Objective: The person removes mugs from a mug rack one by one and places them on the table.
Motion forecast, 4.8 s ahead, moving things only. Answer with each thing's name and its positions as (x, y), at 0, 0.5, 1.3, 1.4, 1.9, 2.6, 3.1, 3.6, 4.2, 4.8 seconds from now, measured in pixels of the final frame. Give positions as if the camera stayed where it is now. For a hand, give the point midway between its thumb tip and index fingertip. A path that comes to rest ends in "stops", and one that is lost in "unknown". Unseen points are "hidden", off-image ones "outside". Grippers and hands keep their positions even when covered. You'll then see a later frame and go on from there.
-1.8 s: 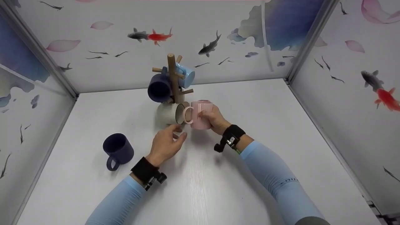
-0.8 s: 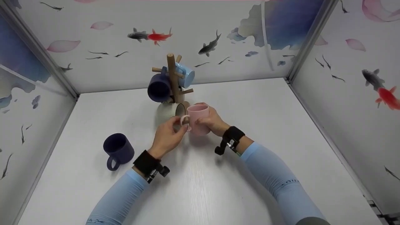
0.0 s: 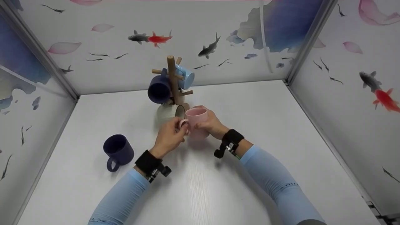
pink mug: (197, 121) (197, 121) (197, 122) (197, 123) (197, 124) (194, 124) (189, 124) (185, 125) (179, 125) (175, 127)
left hand: (190, 127) (191, 126) (190, 126) (190, 126) (189, 128) (186, 129) (181, 130) (177, 131) (172, 132) (169, 136)
right hand: (196, 119) (196, 119) (195, 120) (195, 120) (195, 121) (194, 122) (194, 122) (195, 125) (197, 129) (202, 129)

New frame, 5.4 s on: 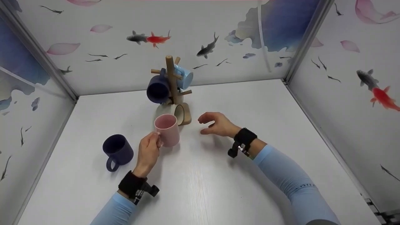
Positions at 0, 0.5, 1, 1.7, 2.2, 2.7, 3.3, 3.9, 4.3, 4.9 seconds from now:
pink mug: (167, 130) (159, 134) (152, 138) (146, 140) (145, 140) stops
left hand: (162, 139) (155, 144) (150, 148) (146, 151) (144, 152) (144, 153) (144, 155) (146, 156) (141, 158) (143, 144)

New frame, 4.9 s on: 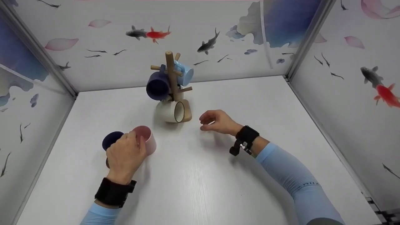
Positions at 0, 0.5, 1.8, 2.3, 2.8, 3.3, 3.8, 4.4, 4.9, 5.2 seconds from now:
left hand: (142, 141) (153, 128) (157, 80) (159, 65) (159, 67) (160, 67) stops
right hand: (204, 125) (201, 121) (196, 90) (186, 78) (183, 80) (181, 78) (181, 76) (181, 76) (183, 74) (184, 73)

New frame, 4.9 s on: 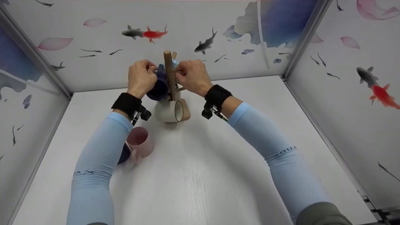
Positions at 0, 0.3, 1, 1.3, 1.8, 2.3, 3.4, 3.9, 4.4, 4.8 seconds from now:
navy blue mug: (159, 88) (161, 88) (168, 90) (171, 90) (177, 90) (182, 90) (195, 89) stops
wooden mug rack: (171, 83) (172, 82) (171, 76) (171, 74) (171, 67) (172, 67) (177, 65) (176, 66) (177, 67) (175, 70)
left hand: (158, 70) (159, 70) (164, 73) (168, 74) (174, 78) (181, 80) (192, 80) stops
right hand: (180, 74) (181, 74) (184, 69) (186, 66) (186, 64) (187, 63) (188, 61) (195, 57) (205, 71) (204, 79)

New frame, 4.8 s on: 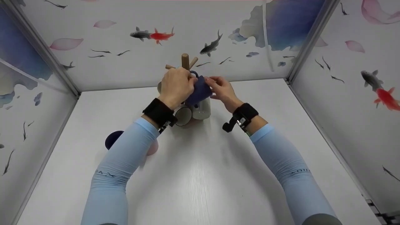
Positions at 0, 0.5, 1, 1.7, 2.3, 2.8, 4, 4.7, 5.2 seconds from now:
navy blue mug: (200, 90) (201, 90) (201, 89) (202, 87) (204, 84) (204, 85) (209, 86) (209, 91) (207, 93)
left hand: (198, 79) (199, 80) (198, 81) (197, 81) (202, 108) (200, 114) (193, 93) (194, 87) (195, 88)
right hand: (209, 80) (205, 89) (204, 87) (206, 81) (208, 79) (208, 78) (213, 78) (211, 83) (209, 85)

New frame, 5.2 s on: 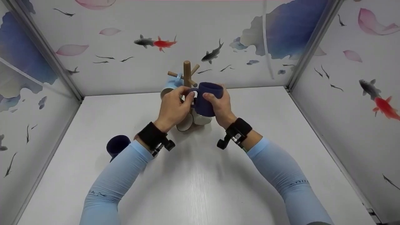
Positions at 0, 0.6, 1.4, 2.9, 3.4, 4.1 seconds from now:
navy blue mug: (208, 99) (208, 102) (206, 105) (198, 112) (195, 116) (191, 118)
left hand: (196, 94) (198, 97) (195, 104) (187, 115) (184, 121) (183, 126)
right hand: (210, 92) (208, 95) (206, 99) (208, 106) (211, 108) (214, 112)

